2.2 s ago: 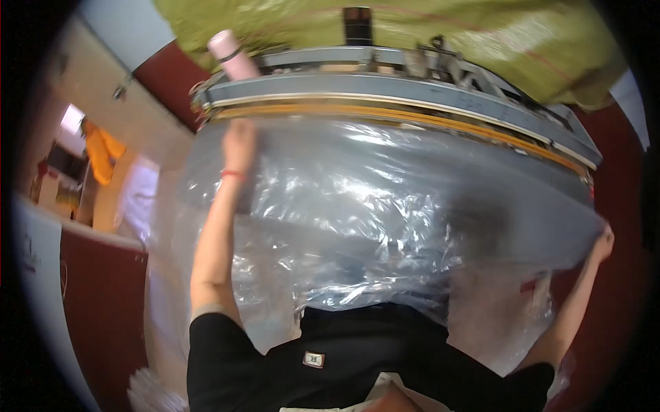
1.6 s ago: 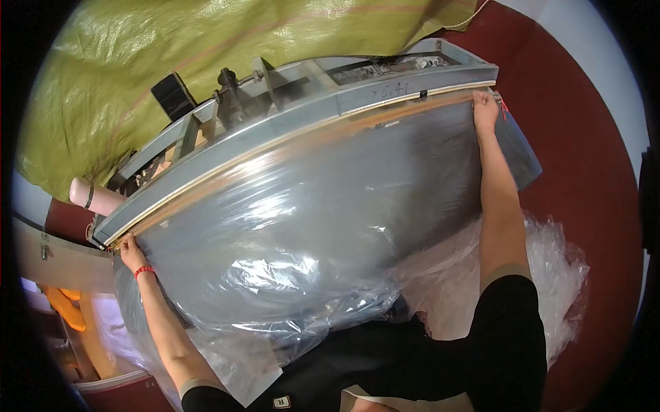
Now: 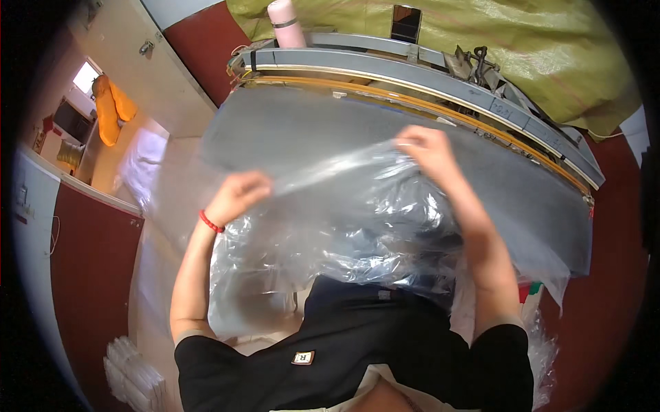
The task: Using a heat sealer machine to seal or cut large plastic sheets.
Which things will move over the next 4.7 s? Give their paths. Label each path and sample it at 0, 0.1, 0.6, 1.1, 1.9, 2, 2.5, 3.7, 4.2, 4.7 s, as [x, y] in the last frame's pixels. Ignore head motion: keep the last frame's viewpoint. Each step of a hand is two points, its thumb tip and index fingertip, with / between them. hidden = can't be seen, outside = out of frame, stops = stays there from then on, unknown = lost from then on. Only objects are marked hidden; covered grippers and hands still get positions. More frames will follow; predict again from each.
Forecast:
large clear plastic sheet: [356, 227] [377, 226] [359, 233] [442, 225] [473, 257] [457, 257] [450, 258] [393, 227] [388, 217] [400, 220]
left hand: [270, 189]/[271, 186] [281, 218]/[280, 217] [187, 120]/[184, 118] [227, 108]/[218, 109] [552, 248]/[552, 246] [554, 251]/[555, 247] [441, 296]/[447, 286] [211, 153]/[212, 148] [304, 140]/[303, 125] [316, 115]/[309, 111]
right hand: [408, 144]/[408, 144] [477, 157]/[477, 157] [603, 273]/[600, 274] [589, 243]/[591, 247] [589, 243]/[588, 244] [589, 241]/[588, 243] [589, 241]/[590, 243] [591, 241]/[592, 245] [591, 244]/[593, 247] [605, 266]/[601, 264]

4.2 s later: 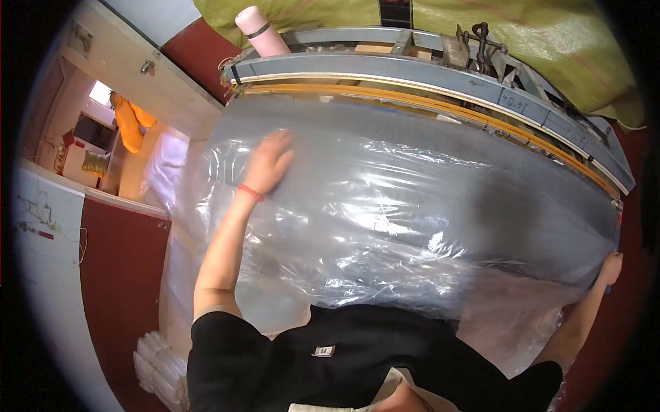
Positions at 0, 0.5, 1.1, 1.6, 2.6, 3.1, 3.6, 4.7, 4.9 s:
large clear plastic sheet: [387, 227] [398, 231] [444, 206] [448, 198] [360, 245] [378, 241] [392, 229] [483, 265] [460, 252]
left hand: [292, 154]/[290, 137] [301, 126]/[295, 122] [255, 93]/[257, 98] [252, 91]/[256, 95] [233, 171]/[232, 166] [244, 224]/[242, 223] [177, 115]/[171, 111] [564, 254]/[562, 246] [572, 248]/[573, 250]
right hand: [617, 250]/[618, 253] [627, 279]/[625, 275] [613, 197]/[612, 199] [617, 195]/[615, 197] [406, 123]/[406, 91] [498, 158]/[501, 160] [628, 253]/[628, 259] [611, 236]/[610, 241] [610, 233]/[610, 237]

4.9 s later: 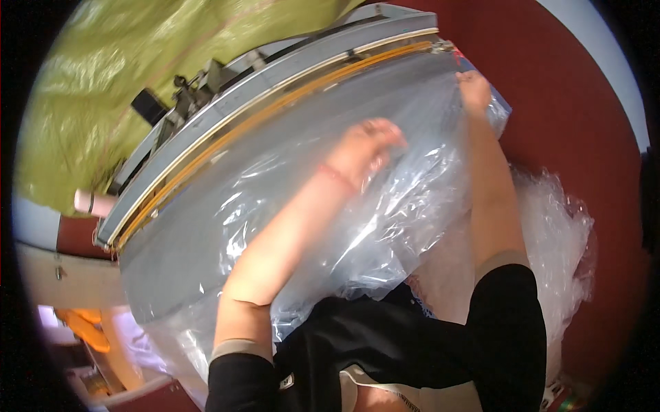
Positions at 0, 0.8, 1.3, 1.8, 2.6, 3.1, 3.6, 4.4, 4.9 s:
large clear plastic sheet: [345, 221] [269, 256] [268, 245] [274, 241] [277, 197] [270, 211] [267, 263] [228, 299] [253, 256]
left hand: [394, 135]/[401, 133] [197, 282]/[174, 256] [176, 244]/[163, 235] [154, 231]/[152, 232] [127, 233]/[131, 236] [124, 246]/[129, 251] [152, 228]/[155, 229] [158, 243]/[145, 245] [178, 311]/[178, 309]
right hand: [461, 75]/[466, 78] [466, 74]/[472, 75] [470, 73]/[477, 75] [494, 66]/[496, 71] [423, 46]/[428, 50] [415, 45]/[424, 43] [518, 89]/[526, 82] [166, 233]/[164, 232] [464, 67]/[466, 69]

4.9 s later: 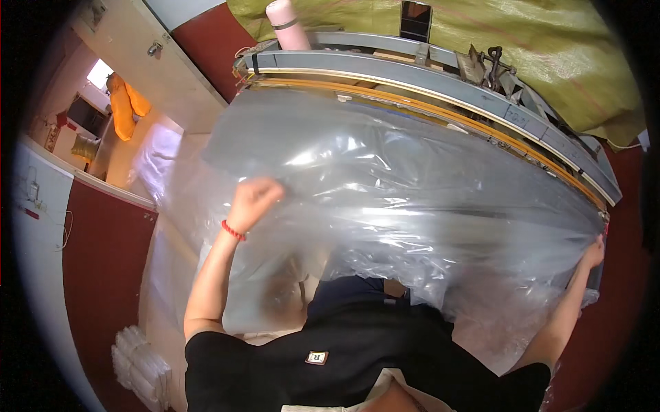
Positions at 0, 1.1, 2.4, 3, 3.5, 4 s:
large clear plastic sheet: [387, 216] [490, 259] [396, 203] [409, 209] [418, 221] [464, 223]
left hand: [278, 195]/[278, 193] [551, 275]/[552, 267] [300, 159]/[307, 125] [334, 115]/[327, 112] [355, 115]/[348, 112] [319, 83]/[322, 92]
right hand: [600, 236]/[598, 238] [604, 242]/[599, 247] [604, 245]/[602, 248] [602, 245]/[601, 248] [613, 286]/[610, 282] [620, 245]/[616, 242]

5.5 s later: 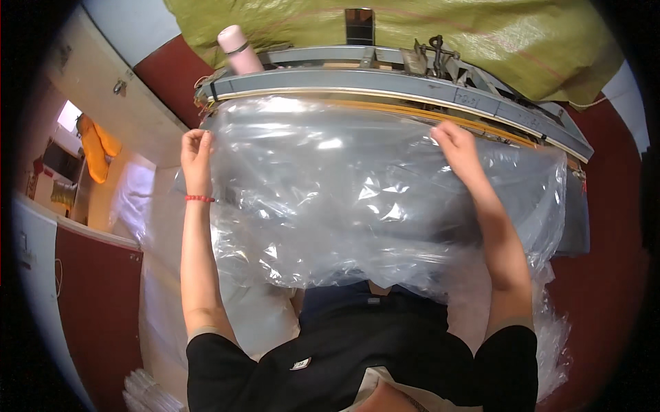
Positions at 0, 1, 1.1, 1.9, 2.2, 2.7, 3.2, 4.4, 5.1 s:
large clear plastic sheet: [361, 201] [382, 223] [383, 222] [399, 221] [408, 228] [409, 211] [413, 200] [395, 241] [406, 244]
left hand: [208, 139]/[206, 136] [254, 147]/[244, 113] [249, 143]/[233, 104] [320, 167]/[314, 141] [321, 127]/[314, 121] [273, 105]/[273, 109] [254, 105]/[257, 110] [376, 200]/[380, 194] [303, 259]/[308, 256]
right hand: [436, 134]/[440, 138] [566, 206]/[568, 211] [566, 207]/[568, 211] [574, 220]/[574, 224] [583, 238]/[580, 241] [569, 176]/[568, 180] [554, 151]/[554, 155] [470, 210]/[474, 197] [567, 132]/[565, 125]

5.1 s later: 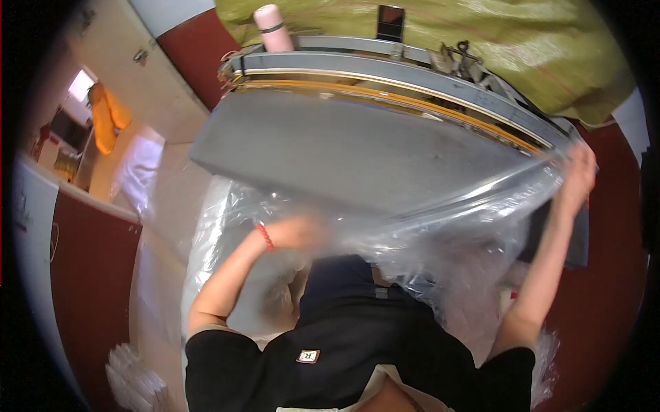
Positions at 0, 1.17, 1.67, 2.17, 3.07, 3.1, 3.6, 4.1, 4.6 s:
large clear plastic sheet: [423, 232] [326, 200] [297, 221] [239, 262] [329, 210] [334, 208] [421, 219] [480, 220] [473, 228]
left hand: [316, 239]/[321, 237] [183, 143]/[180, 142] [177, 228]/[177, 228] [185, 203]/[178, 205] [205, 334]/[205, 322] [207, 331]/[208, 322] [459, 174]/[459, 147] [448, 141]/[450, 144] [430, 119]/[433, 119]
right hand: [579, 146]/[578, 140] [597, 216]/[599, 225] [565, 145]/[567, 142] [220, 257]/[204, 229] [436, 162]/[424, 154] [440, 165]/[428, 156] [481, 192]/[475, 178] [555, 191]/[538, 178] [540, 185]/[534, 179]

